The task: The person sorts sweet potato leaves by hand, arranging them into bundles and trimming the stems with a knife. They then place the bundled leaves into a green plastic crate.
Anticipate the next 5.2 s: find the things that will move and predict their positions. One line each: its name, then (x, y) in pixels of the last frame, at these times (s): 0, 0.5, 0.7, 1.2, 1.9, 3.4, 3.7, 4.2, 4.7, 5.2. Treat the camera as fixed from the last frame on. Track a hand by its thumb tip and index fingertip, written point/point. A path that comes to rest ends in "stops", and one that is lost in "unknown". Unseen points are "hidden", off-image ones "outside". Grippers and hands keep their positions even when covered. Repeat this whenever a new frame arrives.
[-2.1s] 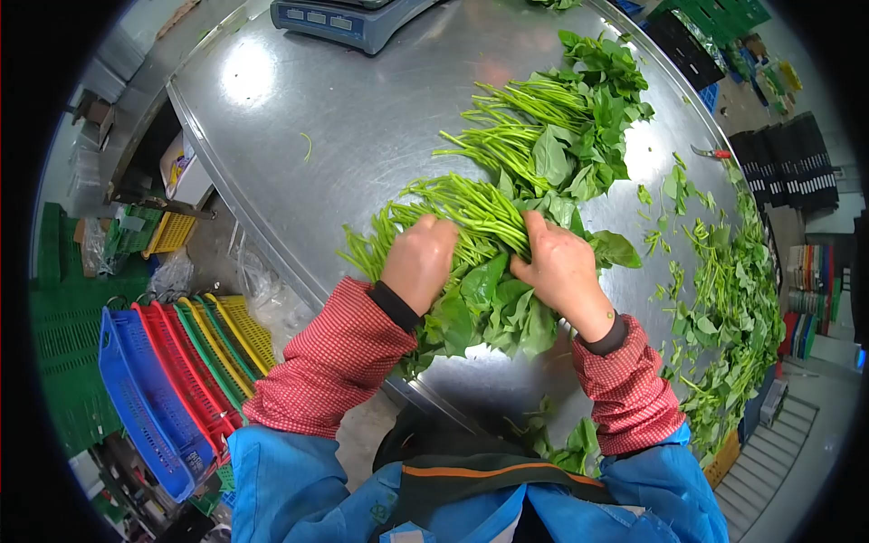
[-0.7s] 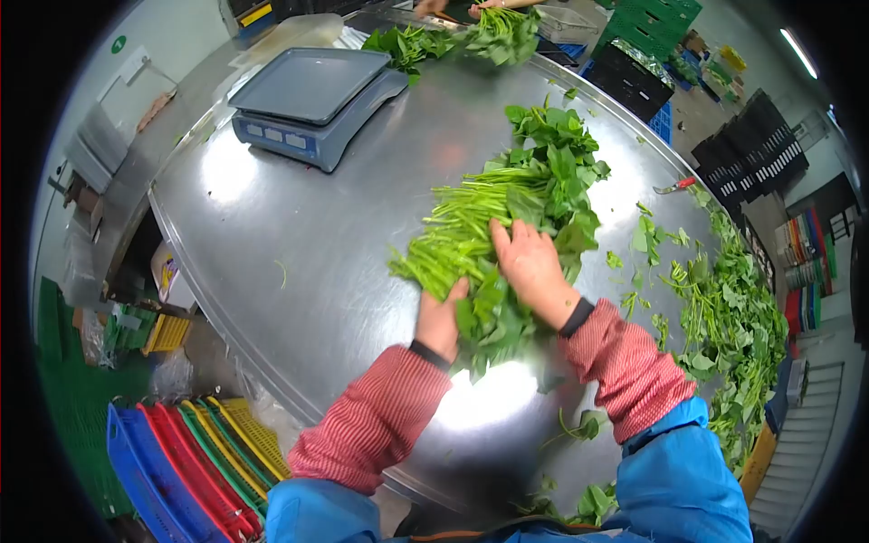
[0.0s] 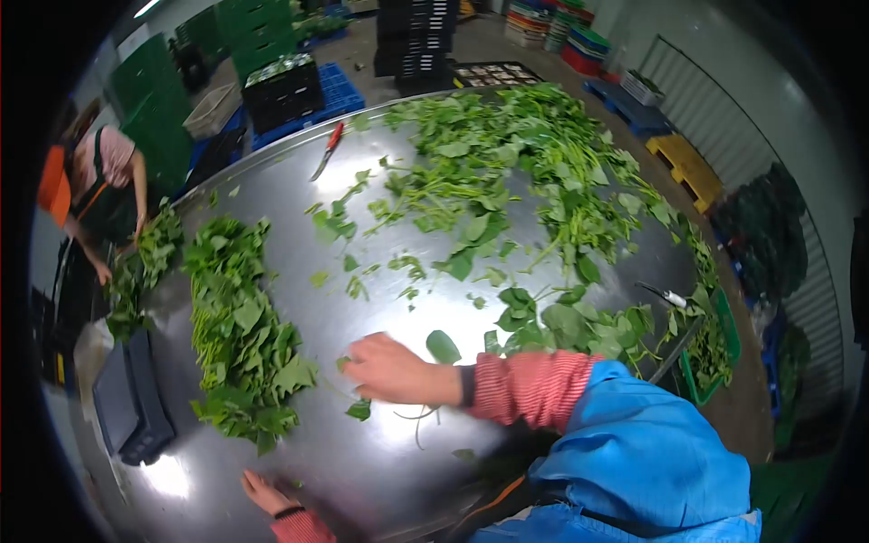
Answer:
large bunch of sweet potato leaves: (557, 152) (557, 152) (557, 152) (557, 152) (544, 142) (597, 265) (555, 312) (523, 365) (536, 393) (520, 372)
left hand: (243, 473)/(244, 472) (435, 426)/(427, 420) (533, 325)/(528, 317) (604, 299)/(605, 287) (599, 309)/(594, 298) (634, 280)/(641, 263) (576, 289)/(558, 256) (537, 334)/(519, 324) (578, 374)/(549, 355) (588, 406)/(562, 368)
right hand: (364, 391)/(354, 372) (587, 252)/(592, 245) (604, 304)/(607, 296) (603, 188)/(609, 189) (544, 161)/(567, 145) (645, 266)/(625, 272) (632, 239)/(619, 249) (612, 299)/(607, 295) (582, 336)/(576, 330) (631, 224)/(629, 225)

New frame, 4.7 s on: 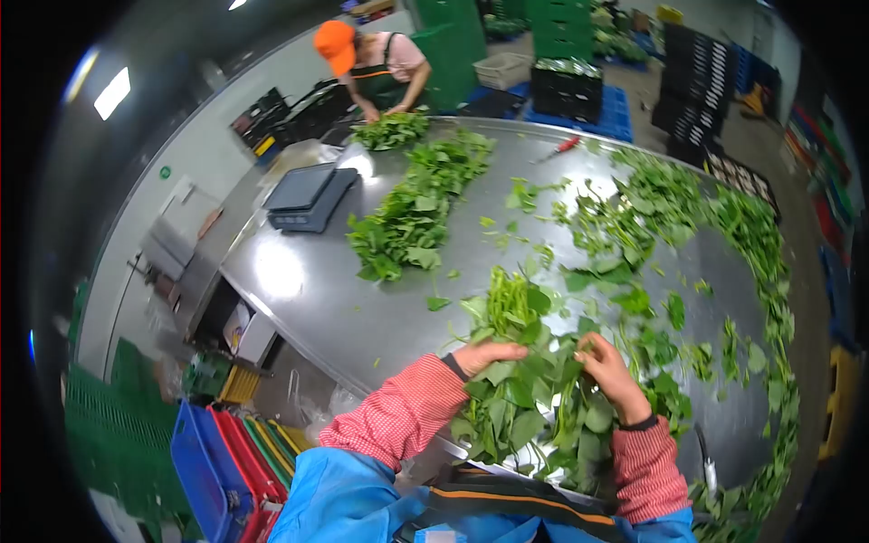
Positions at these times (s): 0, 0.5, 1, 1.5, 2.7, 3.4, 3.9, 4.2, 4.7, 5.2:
curved knife with white handle: (707, 462) (707, 462) (707, 462) (707, 457) (627, 408) (693, 403) (727, 398) (742, 395) (717, 422) (713, 434)
large bunch of sweet potato leaves: (513, 367) (503, 340) (557, 410) (583, 412) (588, 435) (519, 385) (481, 375) (597, 375) (651, 373) (651, 373)
loose leaves and stem trimmings: hidden hidden hidden hidden (678, 401) (678, 401) (644, 401) (743, 374) (752, 365) (752, 365)
left hand: (528, 351)/(537, 339) (510, 374)/(528, 343) (565, 405)/(576, 388) (571, 390)/(581, 394) (605, 428)/(609, 420) (531, 354)/(541, 329) (486, 349)/(493, 320) (594, 373)/(612, 342) (566, 433)/(596, 396) (558, 406)/(549, 394)
right hand: (574, 357)/(577, 354) (675, 303)/(678, 307) (598, 367)/(600, 359) (707, 465)/(710, 462) (638, 423)/(642, 425) (631, 436)/(633, 437) (586, 414)/(595, 390) (732, 407)/(742, 403) (713, 434)/(727, 429) (651, 396)/(656, 403)

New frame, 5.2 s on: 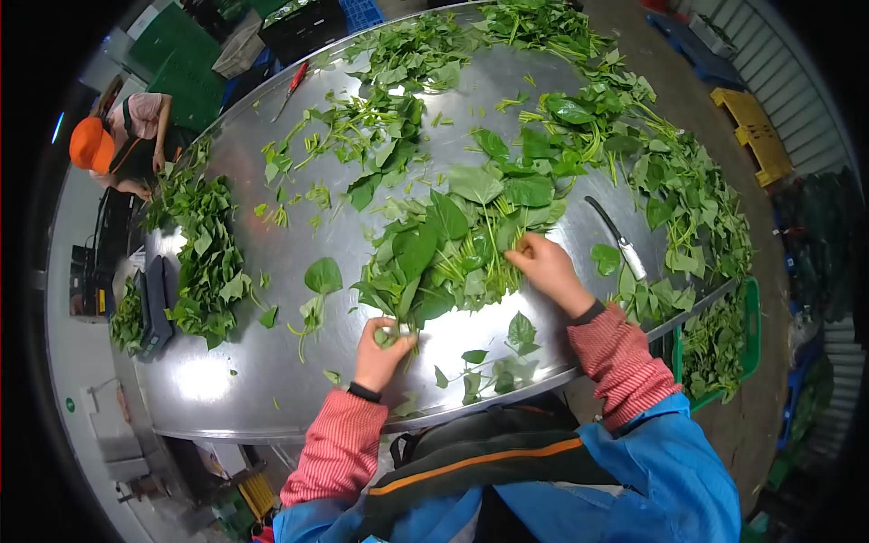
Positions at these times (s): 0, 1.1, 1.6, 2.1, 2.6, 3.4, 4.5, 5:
small bundle of sweet potato leaves: hidden hidden (492, 240) (427, 228) (434, 248) (457, 274) (438, 277) (445, 279)
left hand: (414, 337)/(398, 330) (499, 365)/(503, 352) (504, 261)/(511, 276) (438, 245)/(454, 257) (419, 246)/(441, 262) (473, 295)/(484, 290) (447, 285)/(465, 281) (459, 294)/(475, 289)
right hand: (511, 253)/(524, 253) (529, 268)/(541, 267) (513, 307)/(527, 308) (567, 328)/(579, 329) (520, 323)/(525, 318) (477, 330)/(485, 323) (596, 242)/(584, 247) (570, 251)/(577, 240)

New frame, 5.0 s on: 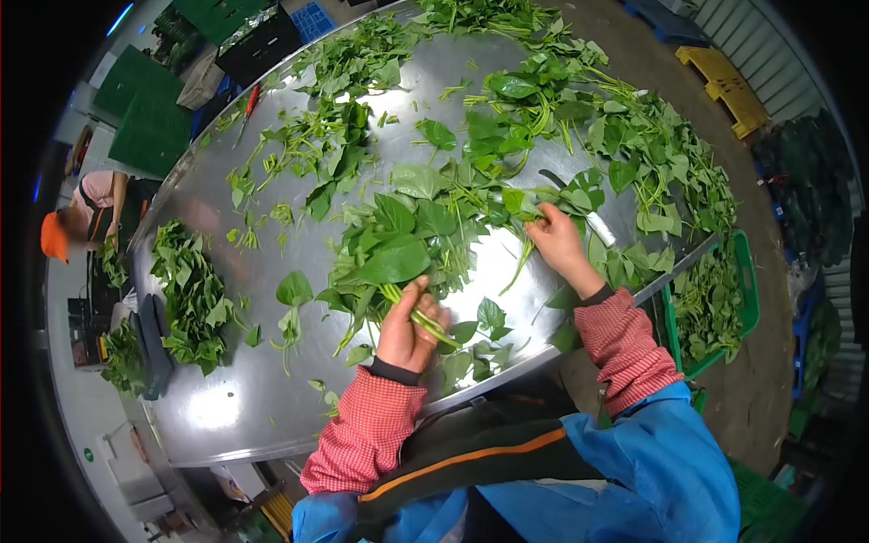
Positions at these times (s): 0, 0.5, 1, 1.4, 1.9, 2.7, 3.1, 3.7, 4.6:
small bundle of sweet potato leaves: (394, 274) (442, 269) (413, 259) (390, 256) (356, 247) (321, 315) (330, 284) (385, 248) (361, 256)
left hand: (409, 287)/(425, 280) (461, 284)/(478, 287) (430, 270)/(447, 277) (399, 261)/(405, 269) (369, 246)/(379, 258) (336, 317)/(342, 319) (343, 289)/(350, 290) (413, 245)/(403, 253) (394, 257)/(385, 260)
right hand: (525, 227)/(533, 215) (512, 227)/(516, 213) (497, 277)/(501, 279) (501, 224)/(508, 215) (565, 182)/(560, 188) (551, 193)/(563, 180) (522, 223)/(533, 220) (513, 262)/(518, 259) (463, 269)/(469, 262)

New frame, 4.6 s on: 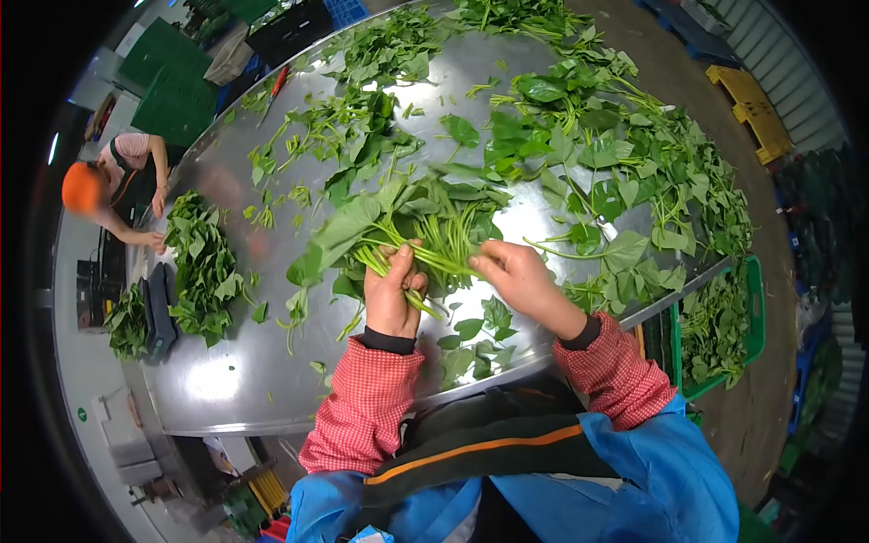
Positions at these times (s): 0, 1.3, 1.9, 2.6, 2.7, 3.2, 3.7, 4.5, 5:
small bundle of sweet potato leaves: (373, 244) (331, 288) (370, 281) (388, 274) (395, 282) (333, 277) (342, 297) (367, 254) (359, 264)
left hand: (405, 248)/(396, 250) (364, 292)/(367, 292) (406, 285)/(399, 280) (428, 287)/(439, 289) (441, 297)/(442, 293) (386, 275)/(374, 270) (368, 299)/(376, 297) (422, 258)/(419, 257) (415, 256)/(416, 256)
right hand: (473, 266)/(480, 261) (490, 253)/(498, 250) (507, 275)/(510, 272) (470, 289)/(469, 285) (466, 305)/(465, 302) (502, 347)/(496, 337) (448, 238)/(455, 232) (453, 281)/(443, 262) (500, 293)/(499, 286)

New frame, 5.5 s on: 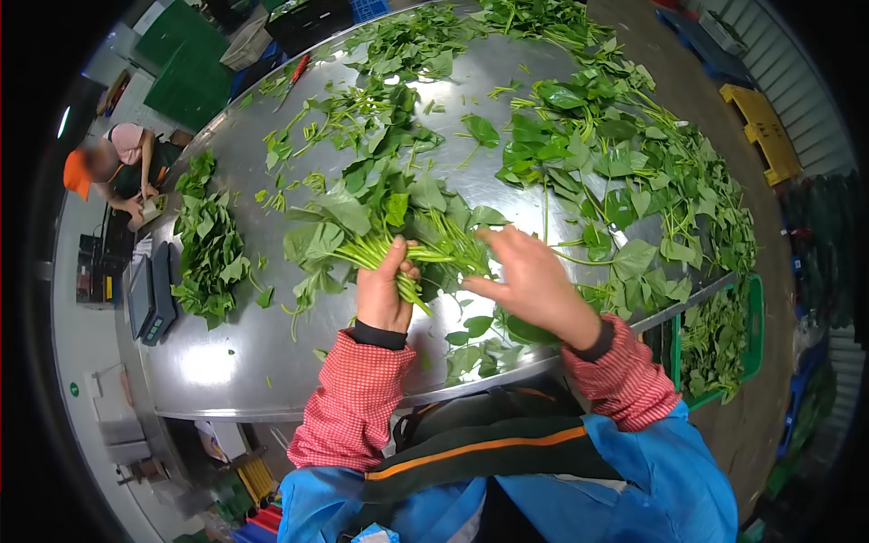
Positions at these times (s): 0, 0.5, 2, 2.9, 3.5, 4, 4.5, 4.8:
small bundle of sweet potato leaves: (364, 244) (354, 242) (312, 308) (287, 291) (357, 273) (347, 286) (357, 291) (358, 290)
left hand: (397, 241)/(396, 241) (388, 245)/(390, 242) (349, 316)/(343, 311) (324, 299)/(324, 298) (405, 287)/(403, 282) (376, 297)/(390, 299) (388, 305)/(396, 300) (391, 303)/(402, 296)
right hand: (470, 280)/(483, 246) (457, 286)/(464, 271) (538, 203)/(520, 210) (532, 196)/(542, 190) (447, 301)/(451, 296) (428, 325)/(434, 309) (403, 322)/(412, 309) (420, 361)/(422, 352)

